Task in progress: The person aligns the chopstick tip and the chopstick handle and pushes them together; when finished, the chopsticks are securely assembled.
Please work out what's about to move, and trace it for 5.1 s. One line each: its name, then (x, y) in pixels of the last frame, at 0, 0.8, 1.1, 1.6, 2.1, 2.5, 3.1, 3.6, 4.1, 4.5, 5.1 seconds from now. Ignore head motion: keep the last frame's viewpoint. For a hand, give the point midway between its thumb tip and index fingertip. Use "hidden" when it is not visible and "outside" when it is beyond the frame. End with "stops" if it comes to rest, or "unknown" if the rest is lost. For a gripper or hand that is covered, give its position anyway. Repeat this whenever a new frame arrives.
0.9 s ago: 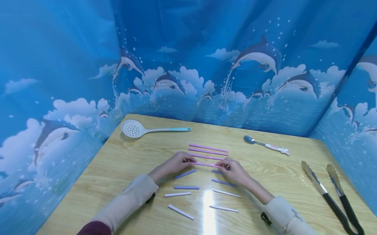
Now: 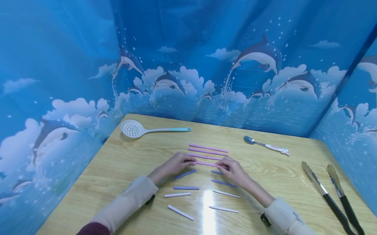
left hand: (196, 164) (196, 162) (197, 161) (195, 157) (193, 157) (193, 159) (193, 159) (193, 159) (191, 158) (190, 162) (190, 170)
right hand: (216, 168) (215, 165) (216, 164) (219, 160) (220, 162) (218, 164) (218, 164) (219, 164) (223, 161) (226, 166) (223, 173)

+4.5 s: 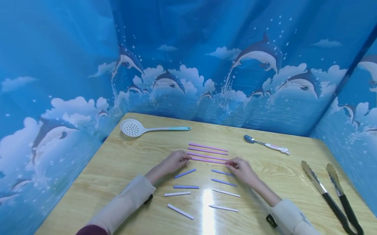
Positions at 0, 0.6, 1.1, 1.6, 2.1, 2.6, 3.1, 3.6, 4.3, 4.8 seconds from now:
purple chopstick handle: (185, 174) (185, 174) (189, 173) (189, 172) (194, 169) (197, 169) stops
purple chopstick tip: (222, 172) (222, 172) (221, 172) (221, 173) (217, 171) (215, 171) stops
left hand: (190, 161) (190, 169) (189, 172) (190, 172) (194, 170) (197, 170) stops
right hand: (226, 166) (223, 172) (222, 174) (222, 174) (219, 172) (214, 173) stops

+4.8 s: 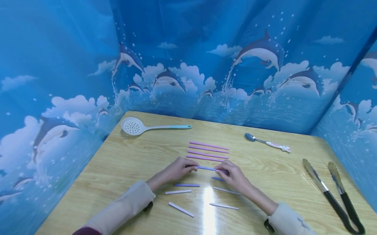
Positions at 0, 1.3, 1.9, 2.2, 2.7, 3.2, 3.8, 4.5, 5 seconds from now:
left hand: (198, 168) (199, 166) (200, 164) (199, 165) (193, 162) (192, 163) stops
right hand: (215, 171) (217, 168) (218, 167) (219, 167) (220, 167) (219, 166) (218, 167) (218, 167) (221, 165)

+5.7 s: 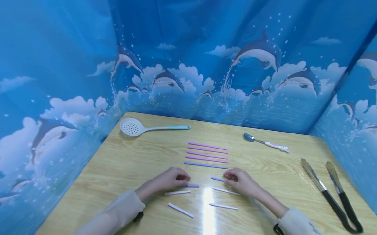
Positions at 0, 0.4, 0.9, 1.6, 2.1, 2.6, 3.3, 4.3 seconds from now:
purple chopstick handle: (189, 186) (188, 186) (192, 179) (194, 175) (194, 172) (194, 174) (196, 173) (197, 170)
purple chopstick tip: (221, 180) (222, 180) (220, 180) (215, 178) (215, 176) (214, 176) stops
left hand: (189, 182) (186, 186) (189, 180) (191, 177) (191, 174) (192, 175) (195, 175) (196, 171)
right hand: (223, 180) (223, 183) (222, 182) (216, 180) (216, 178) (216, 178) (214, 177) (215, 174)

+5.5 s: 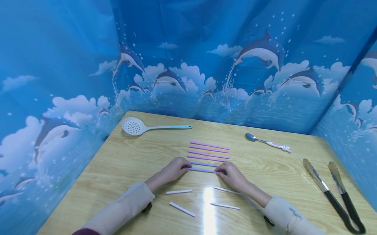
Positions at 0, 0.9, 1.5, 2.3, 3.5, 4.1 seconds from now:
white chopstick handle: (179, 191) (179, 191) (186, 191) (188, 188) (197, 181) (200, 180)
white chopstick tip: (227, 191) (227, 191) (224, 190) (222, 188) (211, 183) (211, 181)
left hand: (190, 169) (189, 174) (187, 191) (188, 189) (197, 183) (197, 181)
right hand: (216, 173) (221, 176) (222, 189) (221, 191) (211, 185) (211, 183)

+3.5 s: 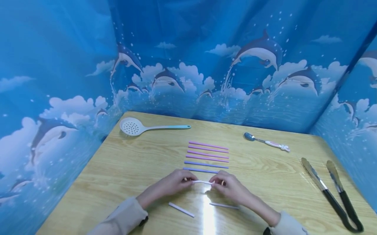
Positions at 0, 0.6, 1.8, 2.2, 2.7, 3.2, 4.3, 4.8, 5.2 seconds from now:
left hand: (196, 183) (196, 181) (194, 181) (190, 176) (190, 177) (190, 176) (191, 194) (187, 214) (186, 212)
right hand: (210, 185) (210, 183) (213, 184) (217, 181) (216, 180) (216, 180) (216, 196) (216, 205) (217, 206)

